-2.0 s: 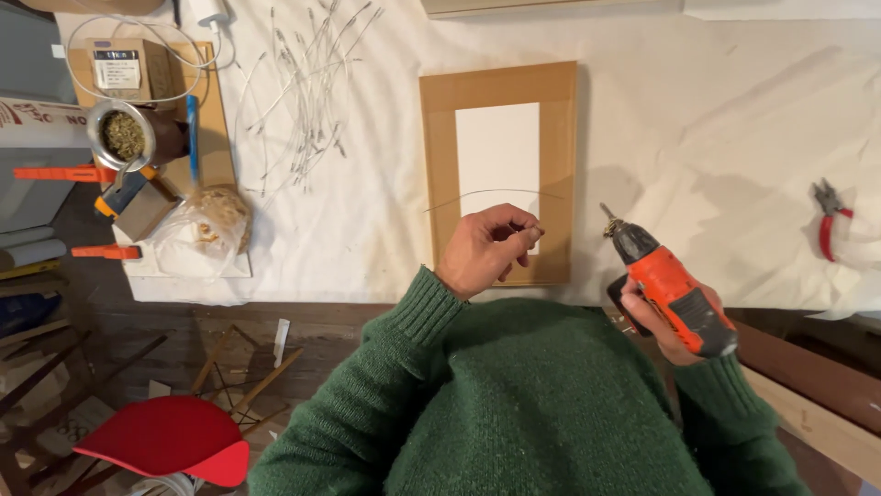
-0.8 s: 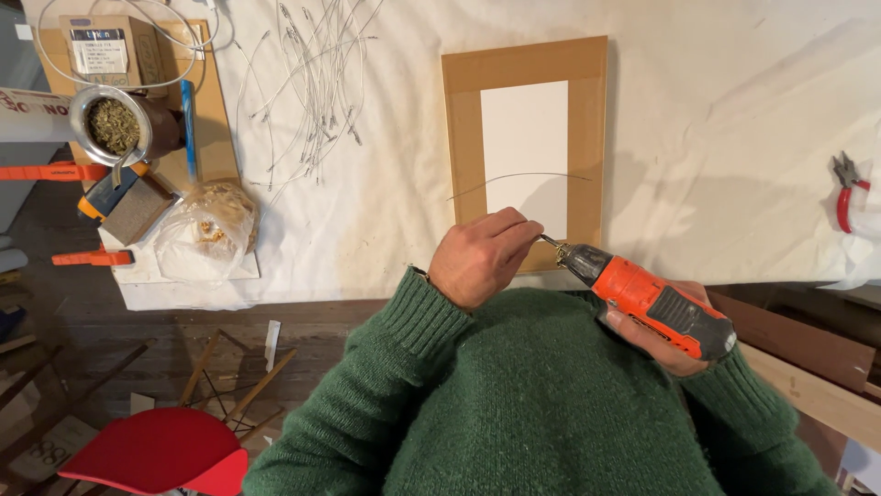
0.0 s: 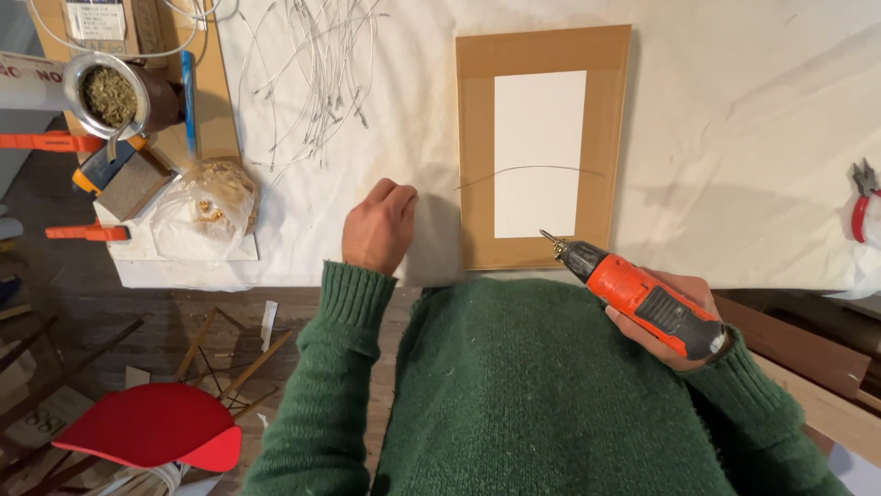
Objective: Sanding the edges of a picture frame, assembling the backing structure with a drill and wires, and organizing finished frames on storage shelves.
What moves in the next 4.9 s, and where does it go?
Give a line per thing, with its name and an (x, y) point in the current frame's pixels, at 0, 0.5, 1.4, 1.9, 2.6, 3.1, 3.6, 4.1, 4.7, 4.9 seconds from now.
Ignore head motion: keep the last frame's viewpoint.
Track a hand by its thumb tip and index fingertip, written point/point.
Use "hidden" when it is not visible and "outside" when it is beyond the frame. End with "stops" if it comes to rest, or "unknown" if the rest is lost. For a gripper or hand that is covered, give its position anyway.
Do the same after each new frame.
orange and black cordless drill: (639, 295) (636, 293) (607, 289) (604, 288) (596, 298) (611, 297) (622, 293) (633, 308) (672, 319) (667, 315)
thin metal hanging wire: (531, 167) (531, 167) (531, 167) (531, 167) (531, 167) (534, 165) (523, 153) (533, 175) (546, 209) (544, 210)
small brass screw: hidden hidden (481, 211) (501, 217) (506, 224) (516, 218) (526, 215) (530, 223) (545, 208) (543, 205)
left hand: (411, 197)/(411, 197) (419, 193)/(422, 181) (467, 205)/(477, 197) (485, 211)/(493, 208) (493, 220)/(506, 224) (450, 190)/(447, 192) (449, 171)/(450, 176) (407, 123)/(412, 113) (500, 189)/(508, 171) (504, 195)/(505, 171)
right hand: (614, 317)/(611, 279) (614, 315)/(612, 276) (589, 311)/(585, 277) (580, 307)/(580, 278) (589, 308)/(586, 270) (594, 313)/(597, 282) (598, 312)/(599, 279) (605, 321)/(602, 293) (619, 320)/(614, 279) (616, 318)/(612, 278)

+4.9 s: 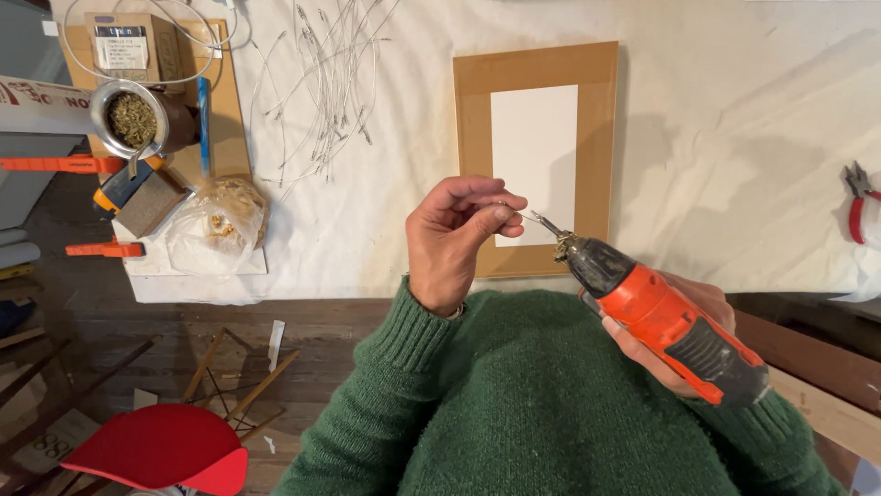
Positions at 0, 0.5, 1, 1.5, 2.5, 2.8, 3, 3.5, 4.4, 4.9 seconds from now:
orange and black cordless drill: (658, 317) (646, 312) (640, 310) (640, 317) (646, 326) (652, 321) (654, 324) (668, 335) (646, 333) (546, 342)
thin metal hanging wire: (537, 220) hidden hidden hidden (533, 261) (530, 262) (534, 265) hidden hidden (551, 213)
small brass screw: (535, 215) (524, 215) (525, 222) (524, 225) (529, 241) (526, 239) (528, 242) hidden hidden hidden
left hand: (497, 206)/(497, 184) (514, 219)/(522, 204) (510, 220)/(525, 210) (514, 224)/(514, 209) (515, 242)/(524, 231) (516, 247)/(529, 234) (515, 250)/(518, 233) (530, 265)/(536, 256) (512, 269)/(526, 254) (478, 264)/(472, 242)
right hand: (609, 321)/(604, 283) (605, 320)/(601, 285) (603, 320)/(599, 284) (598, 307)/(595, 269) (613, 334)/(608, 286) (616, 341)/(611, 297) (618, 339)/(610, 302) (625, 345)/(621, 308) (620, 352)/(611, 311) (560, 344)/(551, 308)

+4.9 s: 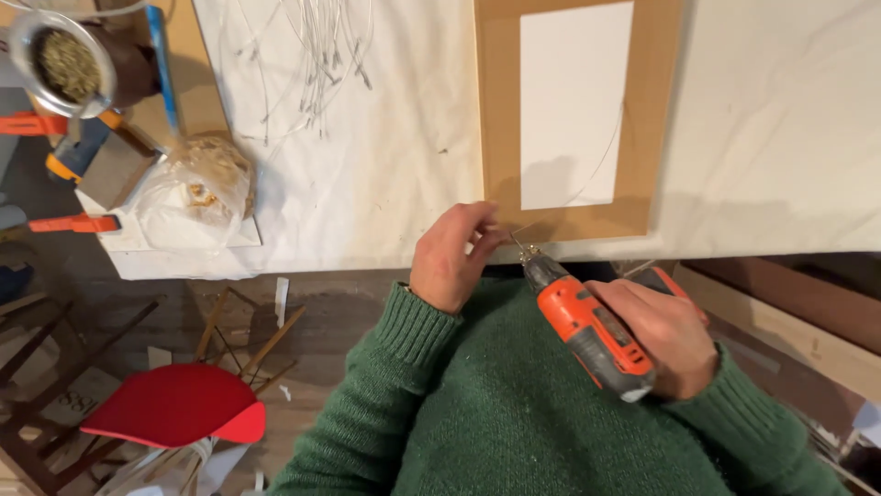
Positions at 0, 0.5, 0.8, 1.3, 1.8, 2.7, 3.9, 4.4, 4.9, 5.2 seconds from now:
orange and black cordless drill: (584, 325) (529, 303) (524, 302) (522, 300) (524, 292) (531, 287) (521, 281) stops
thin metal hanging wire: (595, 175) (590, 184) (588, 188) (591, 187) (595, 185) (586, 206) (587, 196) stops
left hand: (504, 236)/(498, 212) (482, 221)/(475, 215) (481, 219)/(474, 214) (480, 216)/(473, 213) (480, 217)/(473, 212) (486, 219)/(485, 200) stops
right hand: (599, 327)/(591, 288) (542, 317)/(541, 272) (539, 312)/(534, 270) (539, 312)/(535, 268) (530, 310)/(534, 273) (541, 303)/(544, 269) (524, 299)/(537, 271) stops

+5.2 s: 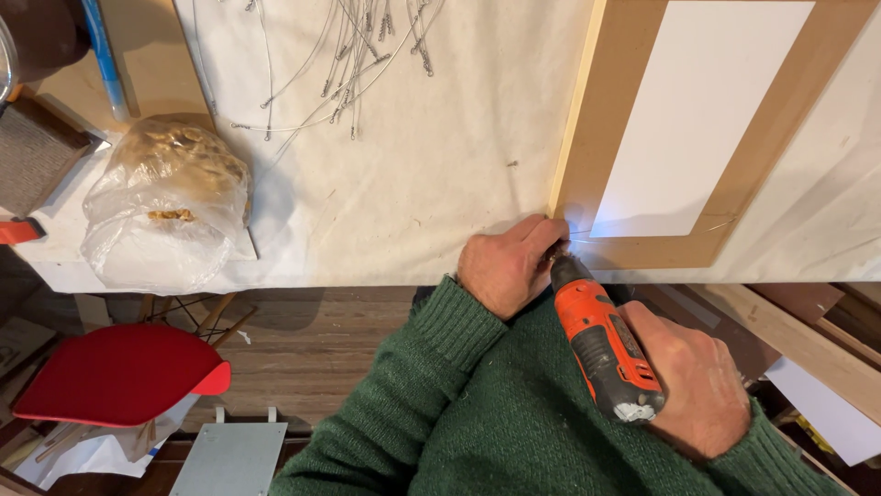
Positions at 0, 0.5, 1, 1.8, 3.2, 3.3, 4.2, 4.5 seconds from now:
orange and black cordless drill: (600, 335) (600, 327) (769, 372) outside outside outside (776, 336) (772, 332)
thin metal hanging wire: (652, 216) (651, 209) (624, 230) (624, 230) (623, 223) (533, 229) (544, 232) (544, 230)
left hand: (560, 257)/(562, 232) (558, 256)/(562, 232) (538, 243)/(528, 222) (697, 260)/(728, 257) (764, 252)/(771, 228) (733, 253)/(747, 229) (738, 246)/(751, 241) (738, 246)/(751, 241)
right hand: (605, 356)/(624, 329) (606, 355)/(617, 325) (709, 381)/(730, 338) (833, 391)/(827, 360) outside (874, 374)/outside (773, 362)/(780, 320) (771, 358)/(777, 314)

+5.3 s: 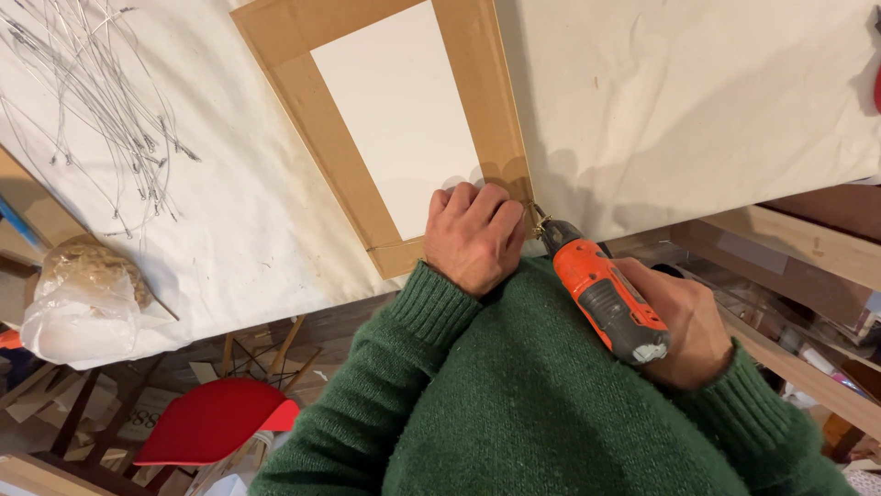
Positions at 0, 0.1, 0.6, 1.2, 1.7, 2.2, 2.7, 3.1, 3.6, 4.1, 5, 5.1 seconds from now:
orange and black cordless drill: (599, 287) (600, 284) (588, 285) (590, 283) (589, 287) (591, 288) (588, 289) (585, 279) (670, 192) (687, 145) stops
thin metal hanging wire: (418, 238) (419, 236) (418, 236) (420, 236) (420, 236) (422, 235) (421, 235) (421, 237) (460, 226) stops
left hand: (521, 216)/(513, 211) (520, 218)/(514, 211) (518, 219)/(520, 201) (522, 208)/(520, 200) (520, 213)/(518, 200) (519, 211)/(520, 196) (516, 208)/(515, 196) (513, 210)/(514, 197) (427, 255)/(418, 233) (385, 288)/(378, 255) (395, 289)/(373, 250) (393, 287)/(373, 254)
right hand: (607, 312)/(602, 265) (611, 313)/(605, 267) (599, 315)/(596, 268) (598, 314)/(598, 269) (597, 315)/(599, 277) (593, 322)/(603, 273) (596, 321)/(598, 271) (598, 308)/(598, 269) (691, 218)/(695, 156) (614, 224)/(593, 183) (445, 264)/(436, 242) (492, 242)/(492, 229)

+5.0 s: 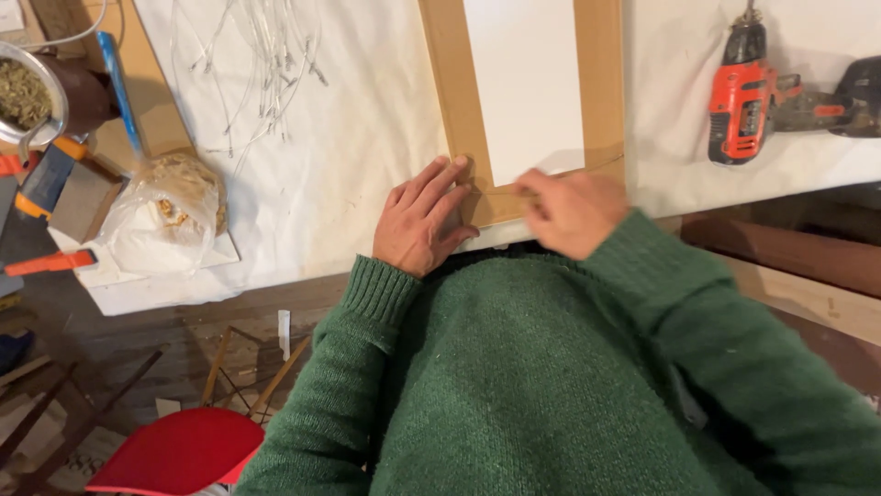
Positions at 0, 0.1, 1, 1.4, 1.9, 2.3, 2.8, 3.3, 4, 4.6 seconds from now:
picture frame with brown taped back and white panel: (526, 80) (526, 80) (526, 80) (526, 80) (526, 80) (526, 80) (525, 92) (528, 126) (490, 156) (475, 135)
thin metal hanging wire: (542, 179) (542, 180) (558, 172) (541, 183) (541, 183) (541, 183) (537, 187) (540, 215) (611, 182) (586, 166)
left hand: (473, 234)/(464, 184) (471, 232)/(463, 189) (471, 236)/(459, 191) (469, 234)/(457, 189) (469, 234)/(462, 193) (468, 233)/(460, 195) (467, 183)/(431, 147) (441, 166)/(441, 147) (337, 129)/(340, 113) (309, 154)/(310, 136)
right hand: (530, 207)/(521, 189) (580, 184)/(579, 175) (503, 194)/(500, 192) (680, 165)/(682, 159) (621, 174)/(618, 163) (624, 180)/(619, 168) (613, 161)/(618, 125) (621, 186)/(620, 158) (616, 171)/(602, 146) (611, 189)/(621, 146)

